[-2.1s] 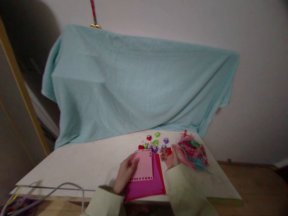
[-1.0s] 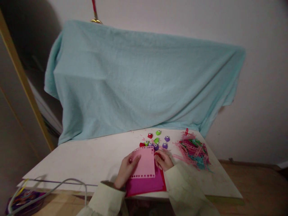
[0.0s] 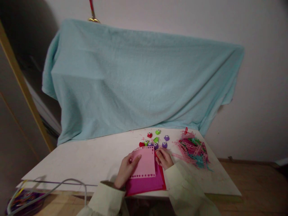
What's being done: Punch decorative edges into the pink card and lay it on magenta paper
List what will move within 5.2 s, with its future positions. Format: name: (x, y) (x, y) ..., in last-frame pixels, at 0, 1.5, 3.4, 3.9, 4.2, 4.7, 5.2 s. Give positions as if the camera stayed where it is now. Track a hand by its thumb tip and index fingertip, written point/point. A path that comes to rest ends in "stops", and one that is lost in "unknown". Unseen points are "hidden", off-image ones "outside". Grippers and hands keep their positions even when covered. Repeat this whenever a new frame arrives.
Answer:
left hand: (140, 156)/(140, 157) (141, 156)/(142, 154) (142, 159)/(143, 161) (143, 160)/(143, 161) (143, 159)/(144, 163) (142, 158)/(143, 161) (142, 158)/(143, 161)
right hand: (157, 151)/(156, 155) (152, 160)/(151, 160) unknown

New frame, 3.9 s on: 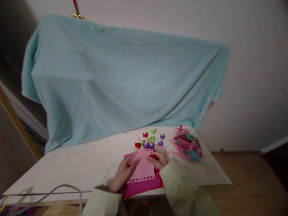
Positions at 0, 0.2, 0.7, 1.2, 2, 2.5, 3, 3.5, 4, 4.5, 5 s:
pink card with punched edges: (143, 166) (143, 165) (142, 165) (142, 165) (140, 163) (140, 162) (138, 151) (136, 141) (139, 142) (139, 144) (140, 145)
red craft punch: (153, 157) (153, 157) (153, 156) (154, 154) (162, 147) (156, 144) (156, 144) (156, 144) (156, 144) (156, 144) hidden
purple craft punch: (152, 145) (152, 145) (152, 145) (152, 145) (152, 145) (152, 145) (152, 145) (152, 145) (160, 134) (154, 138) (153, 140)
right hand: (148, 158)/(148, 159) (148, 158)/(148, 159) (148, 157)/(148, 159) (151, 151)/(152, 155) (161, 144)/(163, 142) (160, 145)/(161, 141) (163, 142)/(163, 139) (150, 148)/(151, 143) (158, 135)/(160, 133) (154, 139)/(153, 135) (152, 140)/(152, 140)

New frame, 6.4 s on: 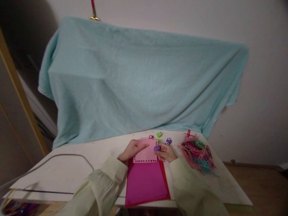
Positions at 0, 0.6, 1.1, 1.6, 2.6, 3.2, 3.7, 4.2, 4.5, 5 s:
purple craft punch: (157, 149) (157, 148) (157, 148) (158, 148) (159, 149) (159, 147) (163, 145) (165, 143) (164, 144) (159, 146)
left hand: (148, 145)/(142, 151) (148, 146)/(145, 151) (148, 146)/(145, 150) (149, 146)/(149, 146) (148, 146)/(147, 148) (147, 145)/(147, 147) stops
right hand: (155, 152)/(156, 150) (154, 154)/(155, 149) (153, 151)/(155, 150) (154, 150)/(153, 151) (154, 149)/(156, 153) (155, 148)/(156, 145) (163, 141)/(162, 143) (170, 138)/(162, 146) (166, 139)/(162, 146) (159, 144)/(158, 145)

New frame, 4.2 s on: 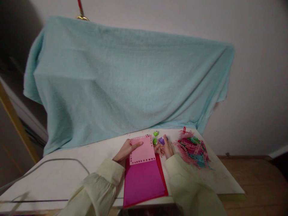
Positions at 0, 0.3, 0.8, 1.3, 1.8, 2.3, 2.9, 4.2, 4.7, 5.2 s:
purple craft punch: (161, 141) (160, 142) (155, 145) (155, 145) (154, 146) (153, 146) (153, 146) stops
right hand: (165, 136)/(158, 144) (161, 137)/(158, 144) (155, 142)/(155, 144) (154, 143)/(154, 144) (152, 147)/(153, 147) unknown

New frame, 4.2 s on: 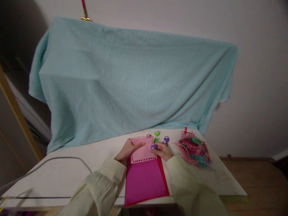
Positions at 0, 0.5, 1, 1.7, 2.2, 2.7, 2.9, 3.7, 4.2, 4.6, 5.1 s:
purple craft punch: (154, 146) (154, 148) (154, 148) (154, 148) (154, 149) (155, 149) (155, 148) (158, 145) (165, 141) (166, 140) (163, 142)
right hand: (151, 151)/(153, 150) (151, 152)/(152, 150) (151, 152)/(150, 149) (151, 152)/(151, 149) (151, 152)/(151, 152) (151, 151)/(152, 152) (152, 151)/(153, 152) (154, 145)/(155, 150) (168, 135)/(161, 146) (168, 134)/(161, 143) (164, 137)/(159, 140)

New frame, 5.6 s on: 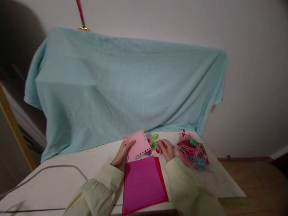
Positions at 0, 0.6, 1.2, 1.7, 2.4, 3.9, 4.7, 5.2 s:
pink card with punched edges: (137, 145) (129, 139) (132, 140) (138, 145) (134, 143) hidden (140, 147) (140, 147)
green craft punch: hidden (144, 149) (144, 149) (144, 150) (144, 153) (158, 140) (154, 145) (154, 145)
left hand: (137, 141)/(138, 139) (131, 138)/(133, 136) (133, 138)/(135, 137) (136, 142)/(138, 140) (132, 139)/(135, 137) unknown
right hand: (159, 142)/(157, 143) (151, 153)/(153, 148) (155, 147)/(152, 147) (155, 148)/(153, 145) (144, 153)/(140, 148) (161, 135)/(156, 135) (154, 140)/(154, 146) (154, 140)/(154, 147)

